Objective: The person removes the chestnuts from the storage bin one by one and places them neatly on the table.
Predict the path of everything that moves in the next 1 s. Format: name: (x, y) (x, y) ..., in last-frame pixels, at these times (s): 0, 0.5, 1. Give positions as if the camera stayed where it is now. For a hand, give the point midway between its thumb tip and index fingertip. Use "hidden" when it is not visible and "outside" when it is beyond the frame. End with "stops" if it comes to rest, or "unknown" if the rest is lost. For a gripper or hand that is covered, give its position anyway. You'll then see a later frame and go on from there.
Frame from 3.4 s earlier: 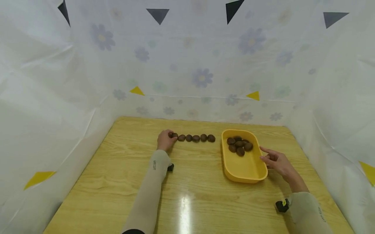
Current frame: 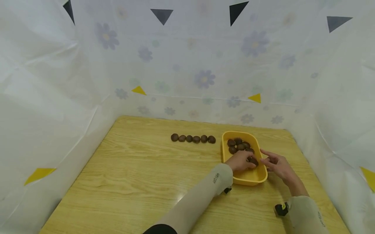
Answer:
brown chestnut: (253, 161) (253, 155) (238, 142)
left hand: (259, 163) (258, 157) (243, 143)

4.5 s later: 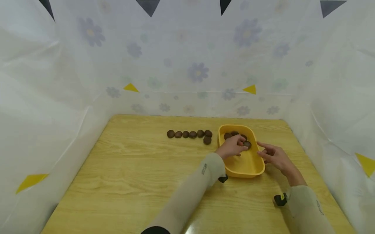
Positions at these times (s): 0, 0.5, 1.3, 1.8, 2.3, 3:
brown chestnut: (247, 145) (246, 148) (250, 160) (249, 161) (250, 158) (245, 145)
left hand: (249, 144) (247, 147) (251, 157) (252, 160) (252, 156) (246, 144)

